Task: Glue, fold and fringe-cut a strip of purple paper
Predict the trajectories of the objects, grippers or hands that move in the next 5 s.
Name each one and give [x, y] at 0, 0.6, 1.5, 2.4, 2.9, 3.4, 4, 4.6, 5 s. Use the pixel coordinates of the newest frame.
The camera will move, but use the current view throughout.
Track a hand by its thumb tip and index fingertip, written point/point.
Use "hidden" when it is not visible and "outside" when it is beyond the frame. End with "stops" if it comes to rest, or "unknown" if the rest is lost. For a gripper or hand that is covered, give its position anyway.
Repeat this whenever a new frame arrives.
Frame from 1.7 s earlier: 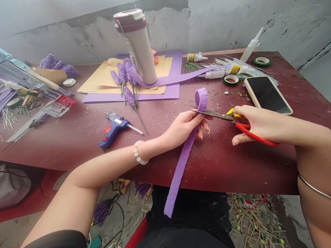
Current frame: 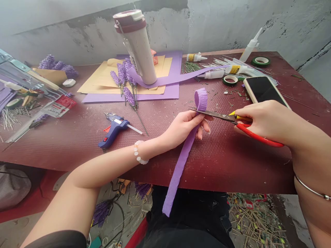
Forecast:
left hand: [207, 113]/[209, 123] [203, 113]/[204, 120] [216, 116]/[212, 130] [220, 115]/[215, 130] [215, 113]/[216, 129] [215, 113]/[217, 129] [222, 115]/[213, 131] [221, 113]/[217, 129] [219, 111]/[219, 128]
right hand: [233, 123]/[244, 128] [218, 123]/[236, 122] [219, 135]/[240, 132] [228, 136]/[247, 131] [232, 135]/[248, 132] [232, 136]/[248, 131] [227, 143]/[242, 135] [227, 140]/[243, 138] [226, 136]/[234, 138]

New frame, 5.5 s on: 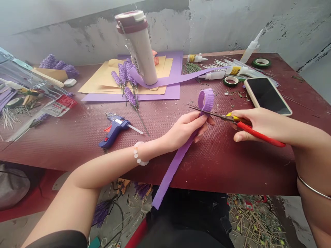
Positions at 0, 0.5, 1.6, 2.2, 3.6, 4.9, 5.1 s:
left hand: [219, 113]/[211, 127] [203, 108]/[204, 117] [210, 114]/[210, 126] [212, 114]/[210, 129] [206, 109]/[206, 119] [209, 113]/[210, 126] [210, 112]/[209, 125]
right hand: [217, 141]/[238, 129] [217, 135]/[229, 123] [226, 127]/[238, 126] [228, 128]/[247, 129] [222, 135]/[235, 129] [217, 129]/[236, 130] [226, 126]/[242, 128]

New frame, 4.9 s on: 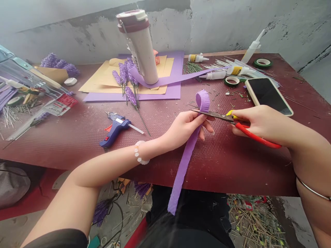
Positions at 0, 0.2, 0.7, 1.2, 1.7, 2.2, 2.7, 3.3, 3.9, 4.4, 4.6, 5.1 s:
red and yellow handled scissors: [234, 121] [234, 120] [237, 121] [242, 123] [237, 120] [233, 119] [232, 119] [236, 121] [242, 122] [241, 122] [238, 121] [233, 118]
left hand: [210, 113]/[211, 126] [211, 112]/[210, 125] [211, 114]/[213, 124] [215, 113]/[220, 125] [212, 113]/[212, 123] [206, 110]/[206, 121] [208, 111]/[207, 123] [210, 112]/[214, 123] [215, 113]/[218, 125] [212, 113]/[212, 125] [207, 111]/[207, 122] [207, 113]/[207, 122]
right hand: [218, 129]/[237, 130] [227, 127]/[243, 128] [230, 131]/[246, 132] [234, 135]/[253, 132] [219, 134]/[242, 130] [216, 135]/[230, 126] [218, 128]/[231, 126] [225, 126]/[246, 129] [231, 133]/[253, 130] [226, 135]/[249, 131] unknown

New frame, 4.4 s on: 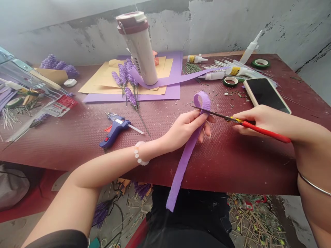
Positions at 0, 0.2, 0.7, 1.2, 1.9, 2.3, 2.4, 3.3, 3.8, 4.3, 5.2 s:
red and yellow handled scissors: [239, 122] [237, 121] [232, 118] [230, 118] [234, 119] [237, 121] [239, 121] [236, 119] [231, 118] [232, 118] [238, 121]
left hand: [211, 113]/[211, 125] [206, 111]/[206, 122] [207, 113]/[206, 122] [214, 112]/[206, 125] [209, 111]/[208, 123] [213, 112]/[213, 123] [214, 112]/[214, 123] [208, 114]/[210, 122] [206, 111]/[205, 120] [209, 113]/[206, 121] [212, 113]/[212, 125]

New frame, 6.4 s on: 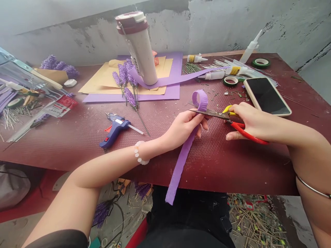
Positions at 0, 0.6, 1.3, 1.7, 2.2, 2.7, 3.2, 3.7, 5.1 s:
red and yellow handled scissors: [229, 118] [232, 119] [240, 122] [240, 121] [236, 119] [232, 120] [233, 119] [241, 123] [232, 118]
left hand: [206, 112]/[206, 122] [214, 114]/[211, 124] [218, 115]/[215, 124] [216, 116]/[214, 125] [207, 112]/[207, 122] [211, 114]/[206, 125] [210, 113]/[208, 126] [223, 114]/[218, 126] [217, 108]/[199, 125]
right hand: [217, 138]/[222, 122] [225, 127]/[233, 124] [227, 134]/[247, 130] [228, 133]/[248, 130] [219, 138]/[225, 125] [217, 131]/[229, 125] [223, 130]/[241, 127] [231, 135]/[248, 131] [216, 135]/[225, 122]

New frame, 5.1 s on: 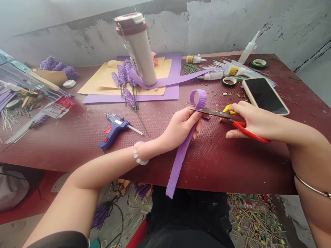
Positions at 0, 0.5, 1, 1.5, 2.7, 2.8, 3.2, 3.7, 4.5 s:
purple paper strip: [189, 134] [192, 134] [192, 134] [193, 135] [181, 118] [180, 118] [181, 118] [187, 124] [189, 127]
red and yellow handled scissors: [231, 118] [230, 118] [233, 118] [237, 121] [228, 112] [225, 115] [220, 117] [223, 99] [224, 104]
left hand: [215, 108]/[198, 126] [209, 111]/[203, 124] [207, 112]/[205, 123] [218, 113]/[213, 126] [185, 97]/[190, 102] [183, 98]/[188, 102] [192, 98]/[188, 104] [202, 106]/[198, 113] [213, 110]/[212, 114]
right hand: [215, 135]/[223, 122] [217, 127]/[226, 123] [229, 124]/[236, 122] [228, 131]/[243, 129] [224, 124]/[226, 113] [226, 123]/[227, 116] [225, 126]/[223, 120] [224, 109]/[225, 104] [216, 105]/[211, 113]

